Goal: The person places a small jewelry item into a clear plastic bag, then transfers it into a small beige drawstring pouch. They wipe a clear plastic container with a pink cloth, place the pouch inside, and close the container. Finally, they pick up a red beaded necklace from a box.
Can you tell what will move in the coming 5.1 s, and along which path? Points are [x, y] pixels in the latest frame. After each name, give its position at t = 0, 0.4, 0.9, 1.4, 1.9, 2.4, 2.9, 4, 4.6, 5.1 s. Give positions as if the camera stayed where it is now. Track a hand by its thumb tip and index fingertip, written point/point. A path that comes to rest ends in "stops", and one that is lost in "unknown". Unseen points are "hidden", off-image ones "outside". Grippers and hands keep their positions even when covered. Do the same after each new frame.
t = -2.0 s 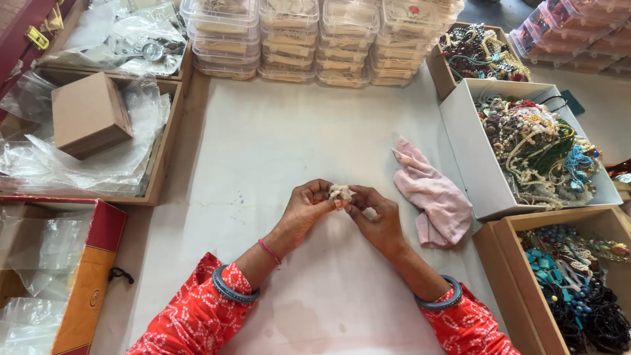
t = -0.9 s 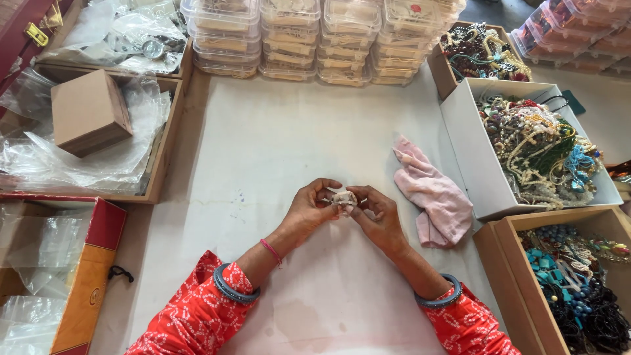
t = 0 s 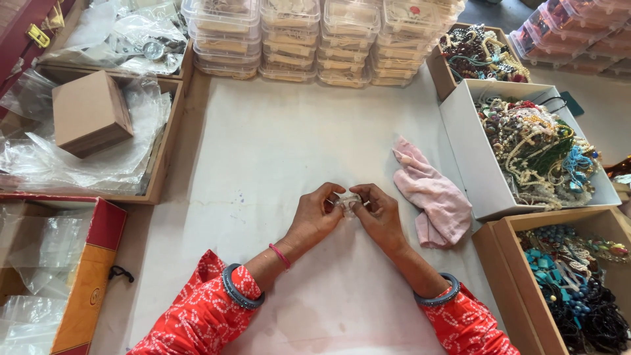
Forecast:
small pale beaded jewelry piece: [347, 201] [354, 197] [358, 193] [360, 195] [360, 195] [357, 193] [357, 191] [356, 179] stops
left hand: [340, 205]/[342, 191] [331, 199]/[334, 189] [343, 221]/[349, 201] [346, 223]/[351, 196] [348, 220]/[348, 186] [339, 211]/[333, 177] [341, 216]/[339, 188] [13, 273]/[3, 254] [6, 233]/outside [189, 186]/[188, 190]
right hand: [353, 204]/[352, 192] [361, 195]/[361, 187] [373, 186]/[374, 179] [375, 186]/[373, 174] [366, 185]/[368, 173] [357, 208]/[360, 177] [360, 208]/[361, 181] [361, 183]/[366, 172] [365, 189]/[369, 178] [341, 199]/[339, 192]

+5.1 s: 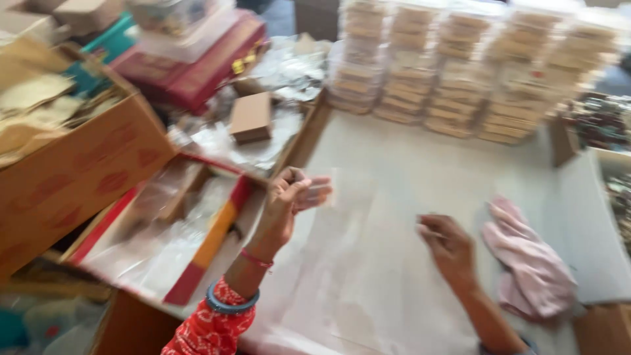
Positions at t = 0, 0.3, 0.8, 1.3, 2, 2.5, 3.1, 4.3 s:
small clear plastic bag: [318, 189] [385, 201] [393, 204] [411, 211] [407, 217] [409, 213] [404, 214] [403, 212]
left hand: [306, 179]/[304, 183] [381, 188]/[383, 187] [382, 188]/[383, 189] [402, 208]/[401, 170] [416, 233]/[410, 195] [412, 230]/[409, 189] [406, 207]/[397, 210] [403, 207]/[399, 209]
right hand: [423, 228]/[421, 221] [423, 211]/[409, 208] [409, 218]/[405, 215] [414, 217]/[414, 224] [429, 209]/[417, 215] [414, 217]/[407, 214] [404, 218]/[403, 208] [404, 213]/[405, 207]

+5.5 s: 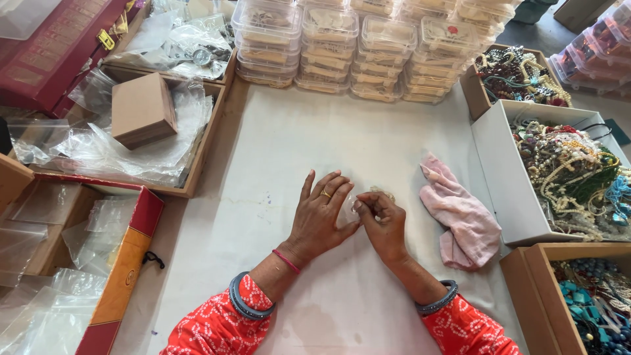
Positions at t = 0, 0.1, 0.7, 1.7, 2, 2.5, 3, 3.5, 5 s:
right hand: [358, 205]/[359, 200] [361, 204]/[363, 200] [357, 207]/[345, 203] [353, 210]/[338, 210] [348, 214]/[339, 205] [338, 222]/[338, 219] [334, 226]/[338, 213] [390, 181]/[391, 179] [386, 193]/[391, 187]

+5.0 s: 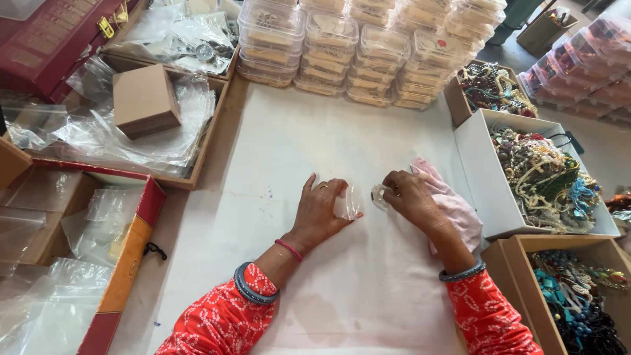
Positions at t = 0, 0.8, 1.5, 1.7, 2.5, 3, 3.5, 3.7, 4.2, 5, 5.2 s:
small pale beaded jewelry piece: [380, 196] [357, 187] [356, 204] [353, 203] [355, 203] [353, 203] [348, 207] stops
right hand: [384, 192]/[387, 186] [366, 185]/[363, 178] [365, 202]/[362, 193] [362, 197]/[356, 190] [364, 196]/[358, 188] [358, 194]/[354, 186] [350, 200]/[351, 195] [354, 196]/[354, 193] [351, 195]/[357, 188] [358, 192]/[357, 179] [346, 210]/[351, 196]

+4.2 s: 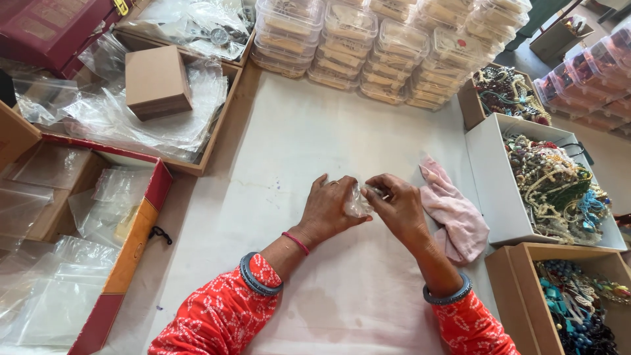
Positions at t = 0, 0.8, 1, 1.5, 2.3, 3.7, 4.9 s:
small pale beaded jewelry piece: [358, 204] [353, 201] [356, 201] [363, 200] [356, 210] [364, 193] [364, 193]
small clear plastic bag: [357, 201] [353, 199] [351, 194] [361, 197] [355, 205] [370, 190] [370, 190]
left hand: [371, 220]/[355, 185] [371, 215]/[355, 183] [372, 204]/[356, 177] [358, 186]/[364, 180] [356, 195]/[356, 196] outside [243, 65]/[251, 64]
right hand: [365, 191]/[371, 184] [372, 188]/[372, 175] [359, 206]/[365, 192] [378, 200]/[378, 199] [371, 199]/[366, 194] [376, 189]/[384, 179] [378, 192]/[382, 178]

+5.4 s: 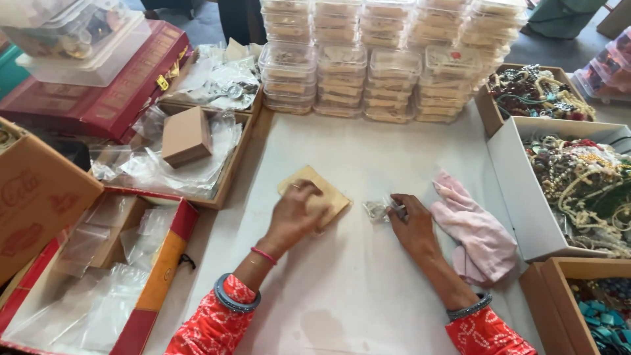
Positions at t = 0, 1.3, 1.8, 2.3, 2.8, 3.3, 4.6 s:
beige drawstring pouch: [317, 195] [343, 213] [349, 221] [352, 223] [351, 214] stops
left hand: [323, 202]/[317, 188] [337, 205]/[333, 206] [352, 256]/[355, 185] [355, 256]/[361, 203] [355, 242]/[354, 183] [356, 240]/[350, 181] [357, 237]/[346, 176]
right hand: [389, 209]/[394, 197] [353, 238]/[353, 214] [361, 232]/[360, 221] [361, 237]/[363, 227] [395, 209]/[407, 204] [397, 214]/[404, 206] [388, 218]/[384, 208]

